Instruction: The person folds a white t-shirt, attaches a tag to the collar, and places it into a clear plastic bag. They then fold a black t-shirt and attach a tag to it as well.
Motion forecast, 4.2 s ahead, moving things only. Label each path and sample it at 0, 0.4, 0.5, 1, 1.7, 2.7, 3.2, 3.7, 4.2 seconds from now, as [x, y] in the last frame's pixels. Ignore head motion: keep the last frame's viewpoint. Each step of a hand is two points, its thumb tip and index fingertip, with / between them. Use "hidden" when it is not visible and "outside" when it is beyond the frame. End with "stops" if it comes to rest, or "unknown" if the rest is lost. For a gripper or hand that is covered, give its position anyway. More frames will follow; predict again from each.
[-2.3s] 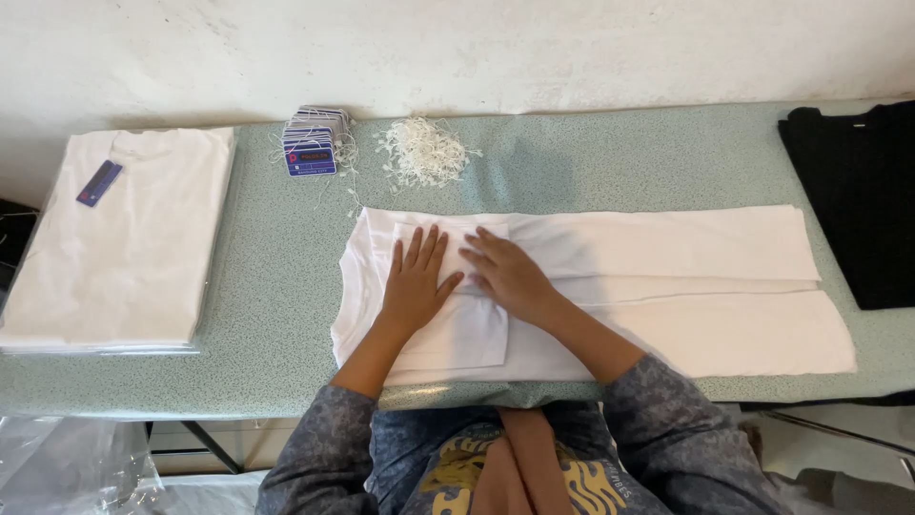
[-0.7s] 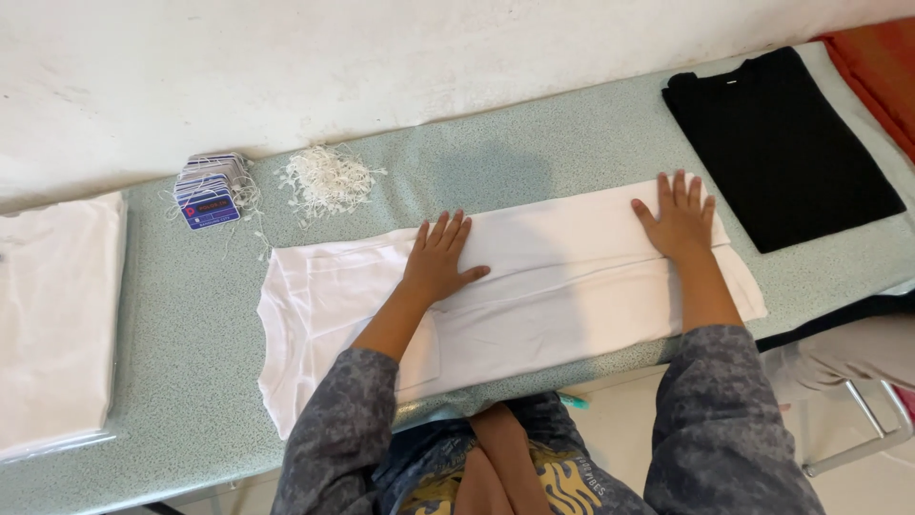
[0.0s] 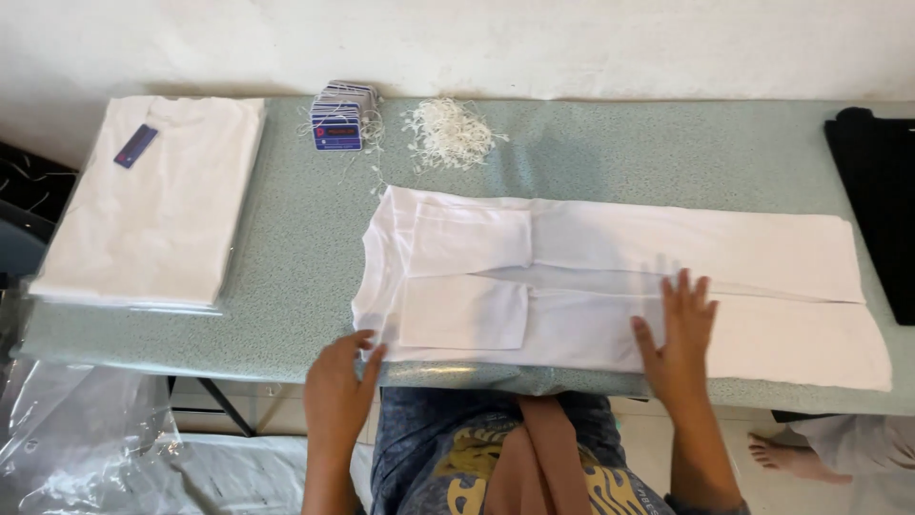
white t-shirt: [615, 290] [615, 290] [603, 286] [593, 295] [544, 313] [625, 292] [607, 298] [627, 301] [605, 276]
left hand: [381, 349]/[372, 335] [371, 347]/[356, 318] [367, 346]/[355, 318] [313, 318]/[315, 296] [299, 279]/[294, 276] [706, 143]/[691, 134] [669, 194]/[658, 184] [707, 203]/[700, 183] [589, 176]/[581, 163]
right hand: [637, 319]/[667, 275] [427, 377]/[423, 319] [391, 385]/[385, 324] [393, 365]/[370, 335] [379, 399]/[345, 384] [777, 343]/[744, 312] [738, 330]/[722, 313] [803, 359]/[822, 355] [624, 303]/[641, 264]

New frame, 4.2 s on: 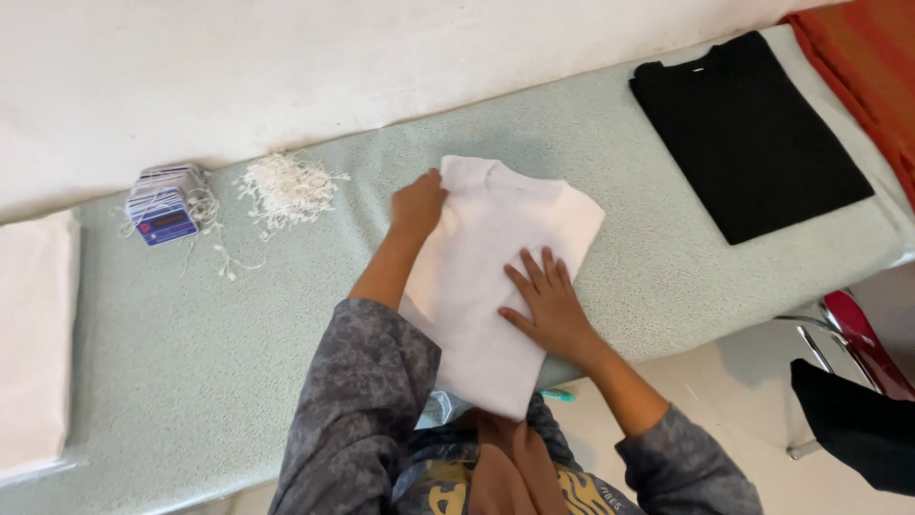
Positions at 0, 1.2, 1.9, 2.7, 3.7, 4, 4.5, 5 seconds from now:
white t-shirt: [493, 279] [449, 305] [420, 318] [402, 313] stops
blue hang tag with string: [166, 226] [166, 226] [166, 226] [166, 226] [164, 225] [153, 224] [134, 251] [108, 266]
left hand: [443, 192]/[433, 181] [405, 416]/[406, 387] [355, 442]/[365, 423] [160, 273]/[157, 261] [119, 275]/[108, 266] [120, 275]/[109, 266] [144, 249]/[155, 251] [100, 268]/[108, 262]
right hand: [498, 309]/[506, 266] [388, 235]/[373, 226] [334, 243]/[334, 222] [256, 288]/[250, 272] [195, 226]/[174, 205] [183, 226]/[178, 218] [165, 248]/[168, 249] [211, 222]/[210, 223]

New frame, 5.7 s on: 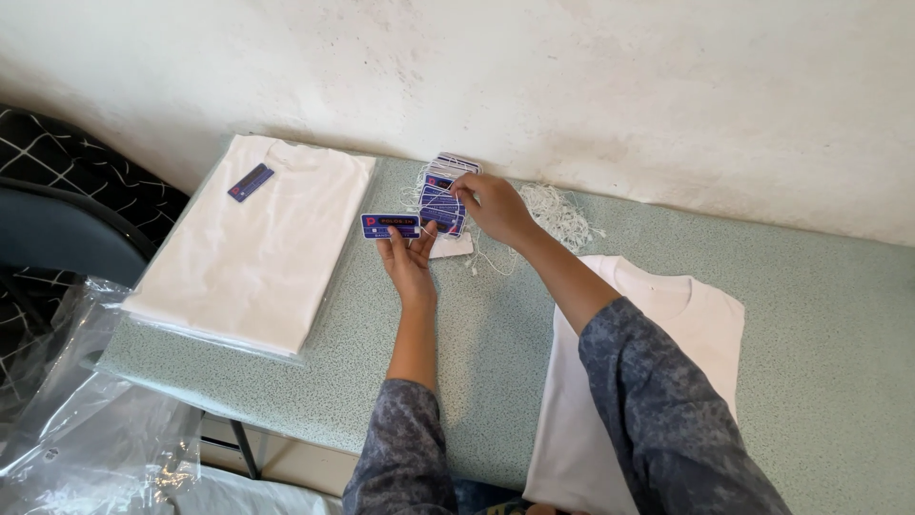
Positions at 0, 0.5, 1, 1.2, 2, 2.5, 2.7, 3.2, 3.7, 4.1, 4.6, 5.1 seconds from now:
blue hang tag with string: [390, 226] [443, 225] [546, 295] [551, 301] [583, 328] [628, 438] [644, 420] [657, 396] [647, 410] [648, 412] [638, 411] [653, 384]
left hand: [389, 230]/[394, 223] [447, 228]/[448, 227] [554, 297]/[547, 289] [561, 302]/[556, 294] [581, 327]/[587, 329] [603, 331]/[612, 328] [598, 317]/[610, 318] [665, 474]/[669, 418] [669, 494]/[663, 429] [656, 459]/[653, 411] [628, 322]/[617, 301] [618, 303]/[621, 290]
right hand: [460, 192]/[452, 191] [516, 290]/[513, 294] [571, 307]/[572, 291] [580, 294]/[573, 293] [602, 318]/[593, 328] [619, 409]/[631, 419] [630, 391]/[633, 384] [673, 364]/[659, 357] [602, 334]/[597, 317] [621, 298]/[623, 297] [674, 385]/[665, 367] [670, 317]/[664, 318]

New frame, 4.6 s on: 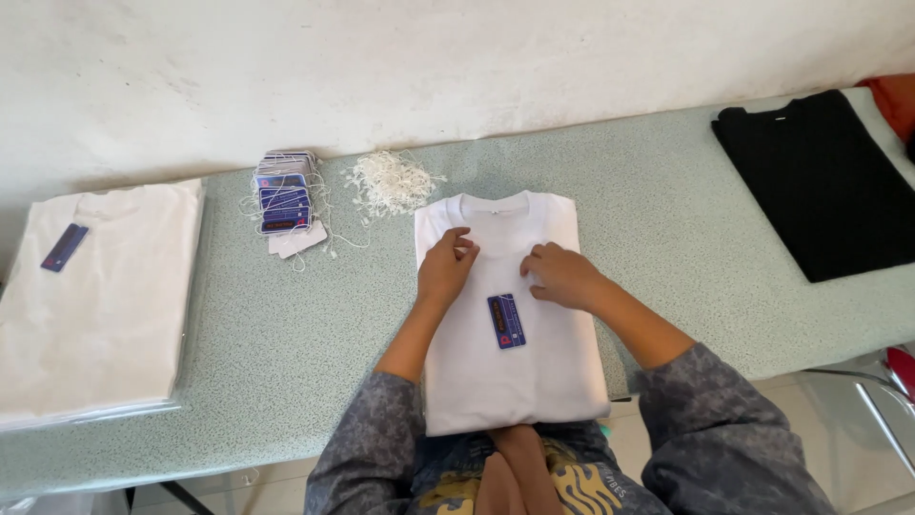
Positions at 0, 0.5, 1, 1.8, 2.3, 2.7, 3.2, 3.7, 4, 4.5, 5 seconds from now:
blue hang tag with string: [505, 320] [512, 295] stops
left hand: [477, 247]/[467, 232] [473, 234]/[472, 222] [481, 216]/[485, 209] [483, 222]/[484, 221] [484, 223]/[486, 220] [485, 222]/[487, 221] [487, 223]/[485, 215] [479, 216]/[480, 208] [485, 219]/[482, 216] stops
right hand: [534, 287]/[526, 275] [520, 231]/[515, 233] [506, 217]/[509, 211] [496, 220]/[501, 211] [497, 221]/[501, 211] [496, 220]/[501, 211] [496, 221]/[501, 211] [507, 218]/[502, 209] [508, 216]/[503, 207] [502, 223]/[505, 213] [500, 221]/[505, 215]

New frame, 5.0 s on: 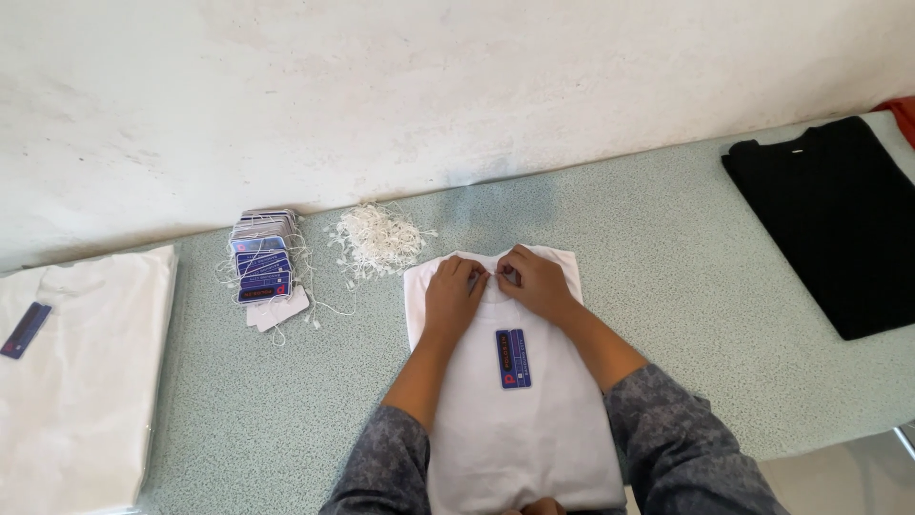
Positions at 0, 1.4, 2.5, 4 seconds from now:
blue hang tag with string: [512, 358] [512, 348] [517, 341] [519, 340]
left hand: [485, 274]/[479, 273] [497, 276]/[497, 273] stops
right hand: [495, 279]/[500, 271] [508, 274]/[505, 269] stops

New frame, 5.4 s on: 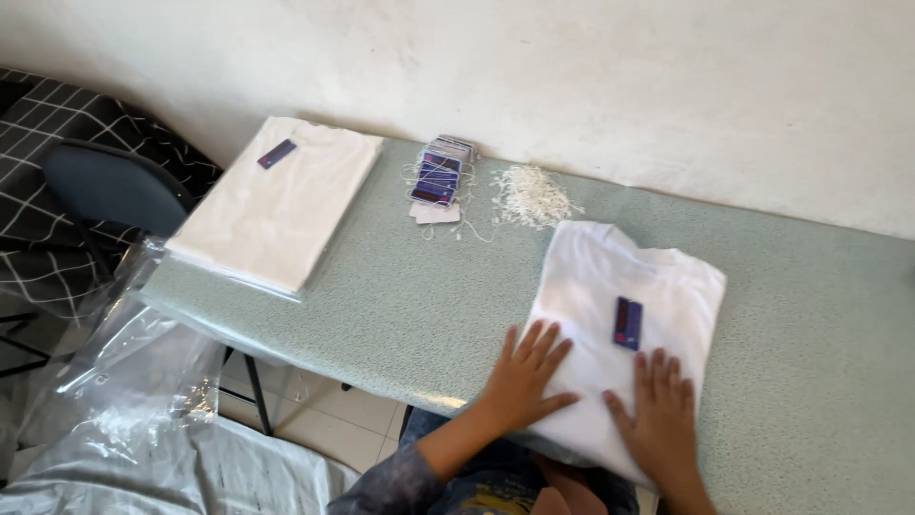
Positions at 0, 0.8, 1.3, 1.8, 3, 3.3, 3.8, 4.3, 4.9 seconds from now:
clear plastic bag: hidden hidden [147, 343] [147, 343] [451, 255] [634, 269] [588, 359] [552, 385] [453, 395]
left hand: [576, 399]/[569, 341] [257, 408]/[248, 403] [302, 479]/[313, 484] [149, 337]/[113, 317] [363, 405]/[360, 409] [493, 431]/[490, 416] [449, 367]/[492, 388] [368, 321]/[353, 277] [313, 353]/[324, 334]
right hand: [609, 397]/[642, 352] [558, 409]/[575, 355] [445, 374]/[452, 328] [484, 372]/[487, 329] [501, 352]/[454, 326] [597, 347]/[581, 328] [580, 370]/[553, 347] [599, 477]/[542, 425] [509, 487]/[488, 478]

